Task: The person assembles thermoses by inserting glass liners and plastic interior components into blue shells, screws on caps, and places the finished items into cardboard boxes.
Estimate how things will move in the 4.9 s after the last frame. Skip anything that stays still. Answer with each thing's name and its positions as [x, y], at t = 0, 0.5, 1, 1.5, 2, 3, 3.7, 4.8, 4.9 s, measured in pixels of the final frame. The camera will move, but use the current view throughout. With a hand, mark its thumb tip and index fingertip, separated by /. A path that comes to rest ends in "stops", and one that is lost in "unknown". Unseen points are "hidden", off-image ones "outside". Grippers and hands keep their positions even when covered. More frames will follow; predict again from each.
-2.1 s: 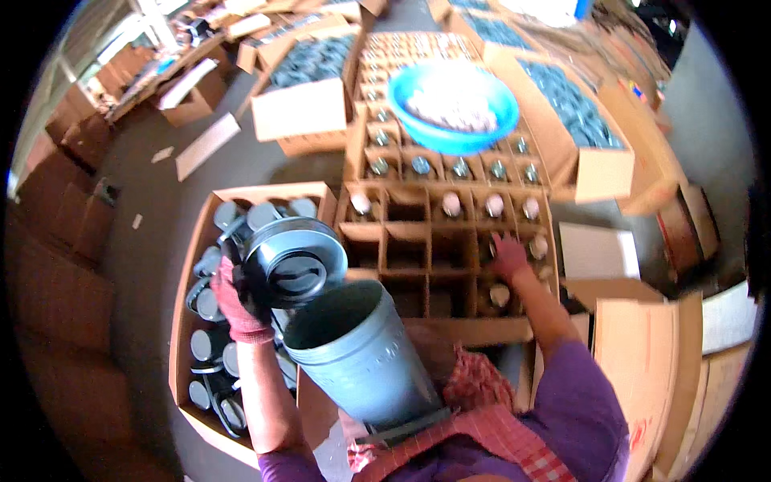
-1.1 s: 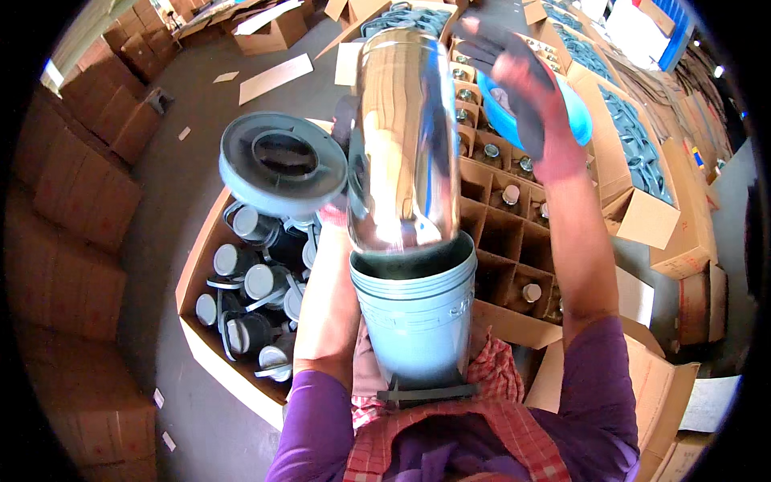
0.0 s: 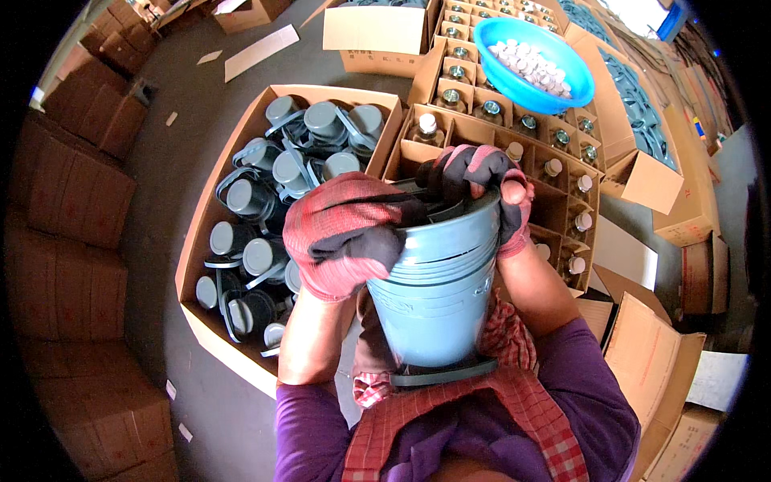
blue thermos shell: [434, 295] [437, 299] [441, 300] [437, 298] [421, 308] [408, 285] [423, 284] [477, 296] [476, 288]
round blue base cap: [434, 217] [441, 218] [436, 215] [435, 206] [432, 212] [388, 218] [400, 221] [460, 298] [473, 270]
left hand: [398, 295]/[392, 221] [395, 275]/[383, 225] [399, 299]/[380, 230] [390, 280]/[385, 224] [441, 271]/[417, 196] [382, 257]/[367, 220] [333, 229]/[375, 201] [481, 258]/[490, 243] [461, 267]/[462, 252]
right hand: [519, 195]/[469, 186] [514, 201]/[482, 186] [530, 232]/[490, 191] [524, 201]/[482, 191] [453, 171]/[416, 163] [462, 168]/[397, 173] [472, 271]/[425, 203] [493, 313]/[445, 277] [489, 282]/[459, 241]

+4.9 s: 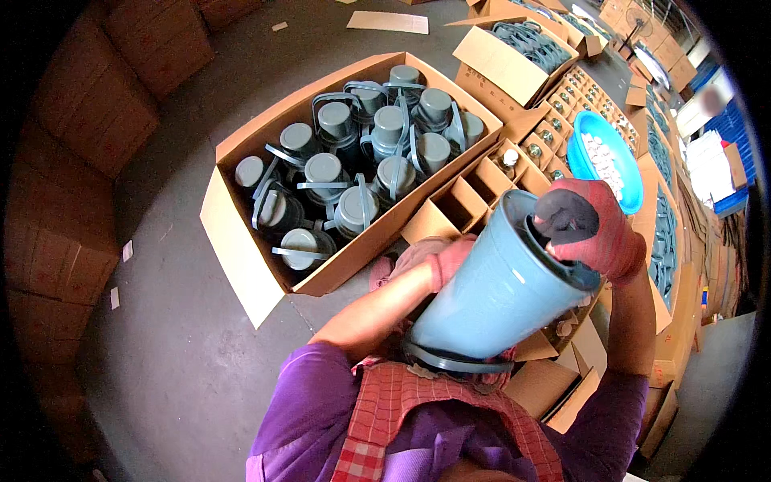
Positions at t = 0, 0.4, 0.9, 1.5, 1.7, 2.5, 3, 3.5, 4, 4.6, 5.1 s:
blue thermos shell: [500, 289] [444, 252] [419, 185] [364, 151] stops
blue thermos shell: [395, 180] [395, 180] [395, 177] [395, 174] [398, 164] [407, 141] [494, 276] [488, 252] [511, 257] [501, 246] [501, 246]
round blue base cap: [548, 241] [444, 168] [357, 117] hidden hidden hidden hidden hidden hidden hidden hidden
round blue base cap: hidden hidden hidden hidden hidden [478, 174] [512, 201] [513, 195] [482, 182] [479, 157] [453, 92]
silvered glass liner: [540, 302] [540, 302] [540, 302] [540, 302] [540, 302] [540, 302] [540, 302] [540, 302] [540, 302] [541, 300] [554, 136]
left hand: [502, 263]/[502, 257] [409, 231]/[416, 240] [383, 192]/[391, 196] [412, 191]/[390, 173] [422, 185]/[402, 166] [239, 151]/[232, 114] [435, 293]/[442, 281] [406, 104]/[463, 99] [451, 159]/[458, 130] [455, 149]/[474, 151] [483, 113]/[498, 114]
right hand: [554, 254]/[548, 217] [498, 341]/[499, 279] [485, 261]/[514, 243] [365, 137]/[373, 123] [400, 146]/[407, 133] [498, 175]/[484, 163] [507, 208]/[504, 191] [565, 207]/[536, 172] [523, 248]/[535, 236] [544, 299]/[558, 277] [568, 212]/[568, 147]

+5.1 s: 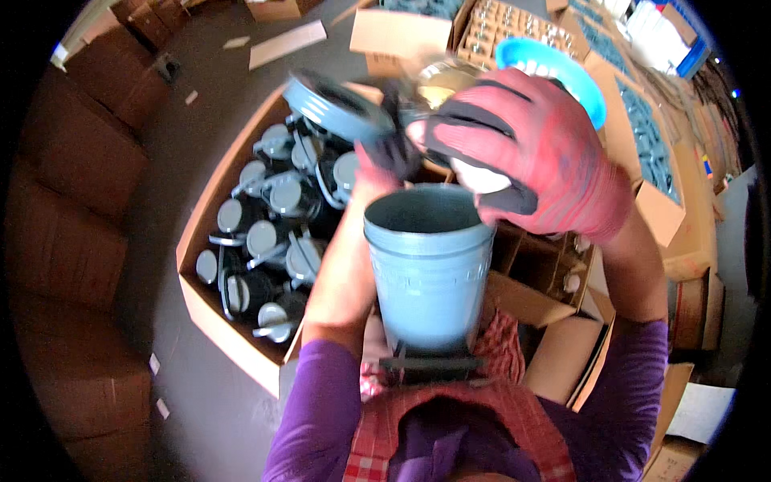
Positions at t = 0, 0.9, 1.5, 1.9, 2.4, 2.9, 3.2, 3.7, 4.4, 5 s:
blue thermos shell: [430, 275] [430, 275] [457, 291] [467, 311] [439, 306] [417, 307] [419, 297] [431, 299] [401, 275] [336, 270]
round blue base cap: [337, 106] [375, 145] [476, 212] [481, 225] [453, 213] [416, 221] [411, 210] [424, 216] [357, 187] [263, 216]
silvered glass liner: [452, 108] [441, 223] hidden hidden hidden hidden hidden hidden hidden hidden
left hand: [377, 112]/[399, 101] [365, 213]/[337, 147] [438, 278]/[433, 219] [472, 292]/[487, 211] [445, 262]/[435, 202] [406, 239]/[395, 198] [434, 262]/[395, 202] [349, 196]/[386, 185] [376, 301]/[357, 270] [293, 273]/[280, 254]
right hand: [502, 204]/[463, 125] [494, 148]/[460, 136] [544, 203]/[505, 191] [527, 253]/[493, 198] [482, 188]/[432, 179] [423, 175]/[407, 187] [431, 160]/[399, 178] [521, 208]/[467, 217] [493, 303]/[513, 247] [475, 269]/[467, 260]

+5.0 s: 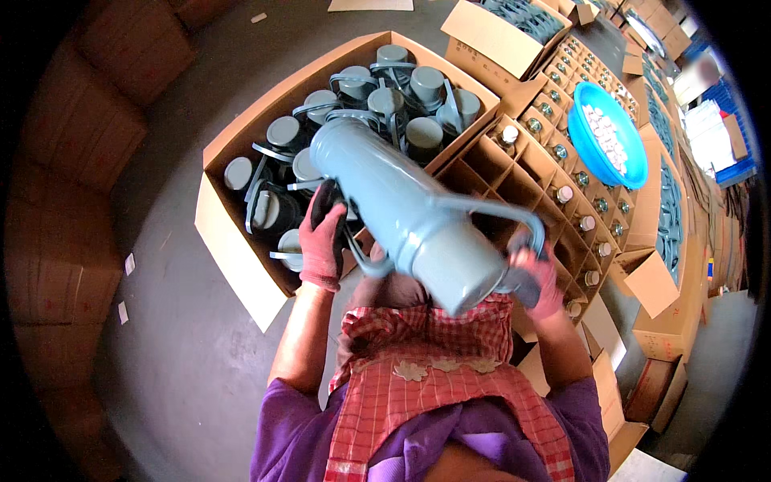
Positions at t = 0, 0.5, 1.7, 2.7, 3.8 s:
blue thermos shell: [404, 211] [438, 115] [392, 161] [406, 165] [406, 165]
blue thermos shell: [423, 136] hidden [437, 92] [500, 277] [522, 251]
left hand: [338, 206]/[326, 184] [372, 105]/[369, 105] [383, 161]/[393, 159] [476, 151]/[509, 176] [456, 104]/[505, 105]
right hand: [519, 252]/[512, 244] [531, 53]/[509, 61] [447, 68]/[462, 63] [537, 209]/[531, 191] [558, 196]/[547, 161]

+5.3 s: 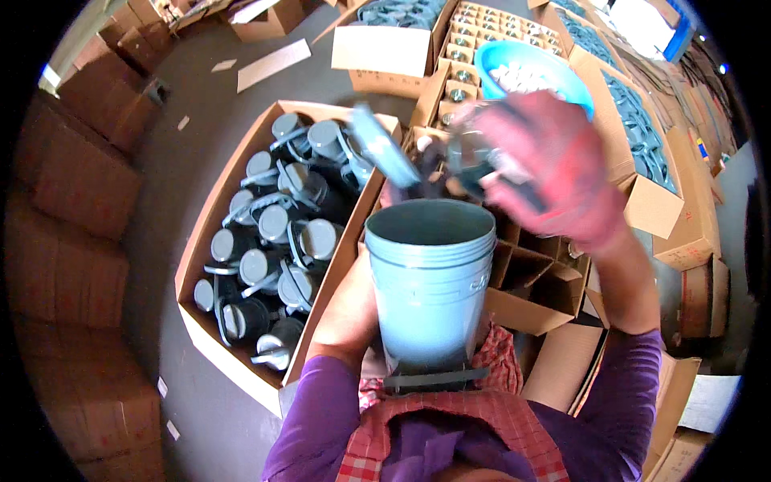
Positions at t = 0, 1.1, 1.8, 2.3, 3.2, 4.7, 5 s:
blue thermos shell: [430, 289] [430, 289] [420, 309] [409, 309] [426, 325] [355, 155] [324, 169]
round blue base cap: [383, 147] [378, 207] [425, 239] [405, 234] [436, 212] hidden hidden
silvered glass liner: [476, 157] [421, 247] hidden hidden hidden hidden hidden
left hand: [349, 161]/[372, 147] [343, 261]/[333, 180] [389, 302]/[372, 244] [360, 248]/[381, 220] [455, 277]/[446, 224] [343, 190]/[309, 159] [319, 196]/[307, 189]
right hand: [506, 185]/[476, 120] [498, 153]/[445, 145] [520, 235]/[477, 225] [528, 208]/[443, 176] [511, 163]/[428, 171] [378, 87]/[374, 90] [299, 112]/[309, 121]

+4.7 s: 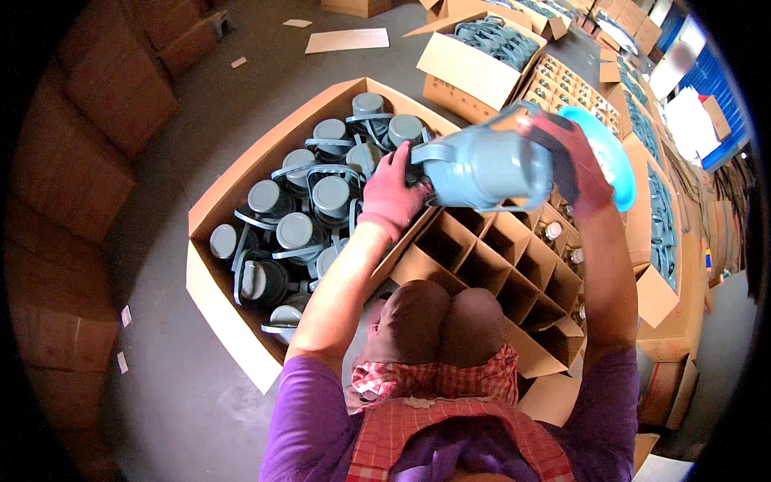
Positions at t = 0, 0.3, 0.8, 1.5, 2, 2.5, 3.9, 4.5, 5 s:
blue thermos shell: [482, 169] [417, 164] [405, 192] [414, 194] [421, 195] [421, 195] [421, 195] hidden hidden
blue thermos shell: [364, 160] [364, 160] [368, 178] [420, 205] [480, 323] [481, 309] [494, 307] stops
round blue base cap: hidden hidden hidden [507, 180] [504, 246] [502, 240] [500, 175] [411, 156] [447, 137]
silvered glass liner: [584, 309] [584, 309] [584, 309] [584, 309] [584, 309] [584, 309] [628, 265] [568, 176] [511, 257]
left hand: [425, 190]/[403, 148] [386, 185]/[373, 174] [373, 156]/[363, 161] [278, 282]/[271, 234] [417, 364]/[425, 349] [385, 168]/[469, 136] [495, 179]/[508, 185] [444, 125]/[475, 125] [392, 132]/[409, 111]
right hand: [533, 126]/[520, 124] [417, 102]/[418, 114] [415, 189]/[416, 185] [534, 177]/[517, 169] [502, 241]/[505, 230] [549, 240]/[533, 206] [625, 253]/[653, 206] [618, 135]/[597, 122] [511, 253]/[497, 231]

